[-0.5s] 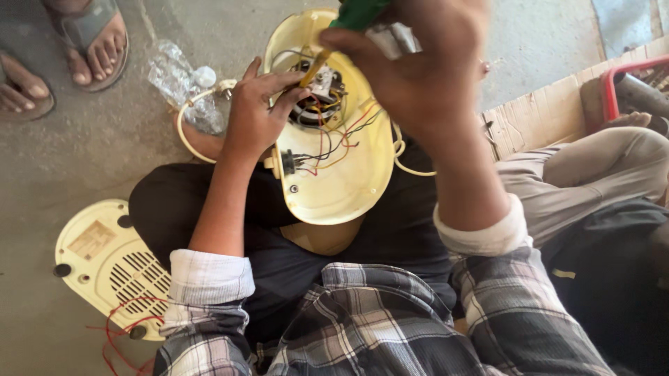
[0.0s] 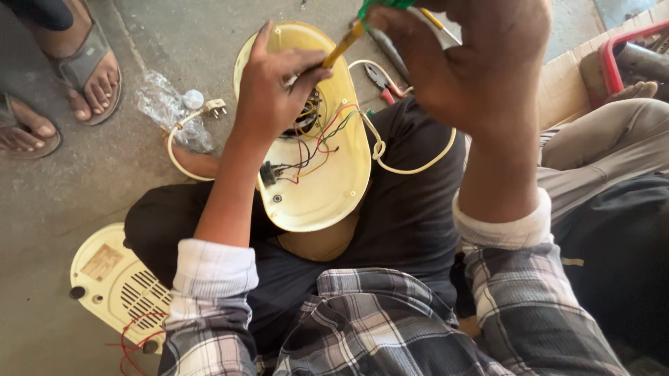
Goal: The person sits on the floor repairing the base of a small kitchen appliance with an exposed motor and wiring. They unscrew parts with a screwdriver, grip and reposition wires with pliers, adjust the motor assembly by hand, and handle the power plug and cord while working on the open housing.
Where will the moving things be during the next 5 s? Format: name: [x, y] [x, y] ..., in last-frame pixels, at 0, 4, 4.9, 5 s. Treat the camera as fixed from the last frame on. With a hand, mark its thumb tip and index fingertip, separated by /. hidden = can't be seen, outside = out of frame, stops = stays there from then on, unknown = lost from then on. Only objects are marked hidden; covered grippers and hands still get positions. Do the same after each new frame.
cream appliance housing with motor: [305, 129] [284, 138] stops
green-handled screwdriver with yellow shaft: [358, 28] hidden [307, 4] outside
left hand: [328, 73]/[323, 61] [309, 63]/[303, 54] [287, 73]/[287, 68] [288, 73]/[289, 66]

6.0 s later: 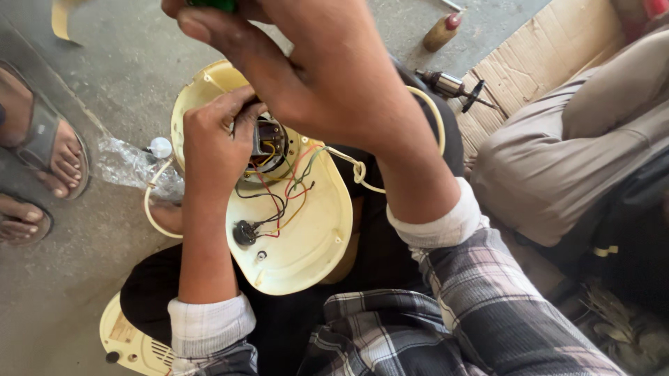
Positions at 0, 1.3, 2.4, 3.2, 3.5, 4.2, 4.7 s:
cream appliance housing with motor: [269, 180] [259, 176] [259, 195] [255, 202] [259, 187] [232, 172] [270, 191]
green-handled screwdriver with yellow shaft: [217, 8] [218, 14] [220, 75] [240, 63] [248, 74] [220, 77] hidden
left hand: [259, 104]/[260, 86] [266, 115]/[264, 103] [262, 106]/[264, 88] [200, 85]/[184, 67] [201, 91]/[207, 85] [218, 95]/[214, 80] [257, 127]/[245, 105]
right hand: [221, 34]/[200, 13] [193, 40]/[207, 18] outside/[213, 33] outside/[251, 18] outside/[257, 25] outside/[239, 45] outside/[205, 59]

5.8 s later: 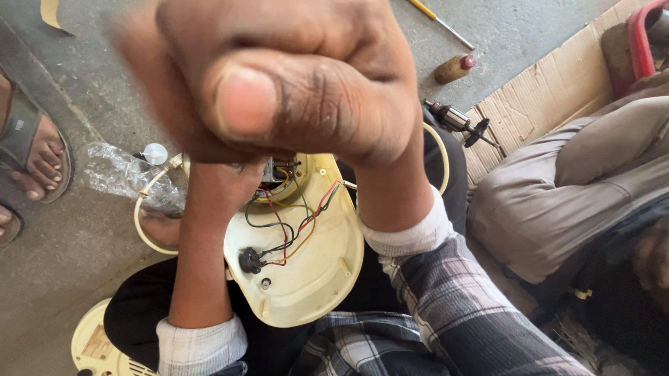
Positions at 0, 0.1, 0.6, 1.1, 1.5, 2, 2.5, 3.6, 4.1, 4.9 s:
cream appliance housing with motor: [284, 214] [283, 213] [280, 222] [278, 220] [272, 212] [266, 205] [282, 217] [298, 200] stops
green-handled screwdriver with yellow shaft: hidden hidden hidden hidden hidden [327, 126] [178, 209] [425, 116] [376, 110] [366, 116]
crumpled clear plastic bag: [128, 175] [128, 175] [128, 175] [128, 175] [128, 175] [128, 175] [128, 175] [128, 175] [128, 175] [126, 215]
left hand: [266, 137]/[261, 131] [261, 126]/[256, 120] [269, 139]/[269, 129] [278, 134]/[280, 122] [298, 141]/[294, 132] [316, 137]/[311, 126] [323, 115]/[316, 101] [178, 132]/[173, 131] [165, 121]/[162, 113] [129, 196]/[117, 200]
right hand: [270, 83]/[269, 117] [257, 77]/[261, 120] [266, 56]/[266, 126] [287, 79]/[256, 110] [361, 138]/[311, 151] [516, 95]/[388, 125] outside/[349, 31] outside [358, 56]/[369, 50] [359, 72]/[369, 64]

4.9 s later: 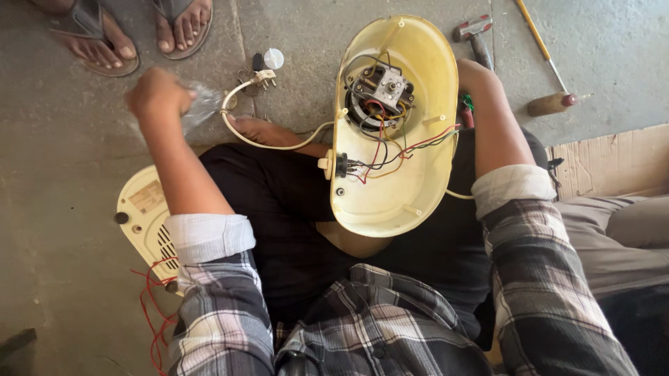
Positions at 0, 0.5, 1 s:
crumpled clear plastic bag: [194, 104] [132, 103] [132, 103]
cream power cord with plug: [227, 121] [228, 104] [223, 111]
left hand: [196, 95]/[184, 93] [244, 69]/[221, 61] [230, 45]/[220, 41]
right hand: [437, 86]/[448, 84] [427, 93]/[439, 90] [436, 59]/[451, 49]

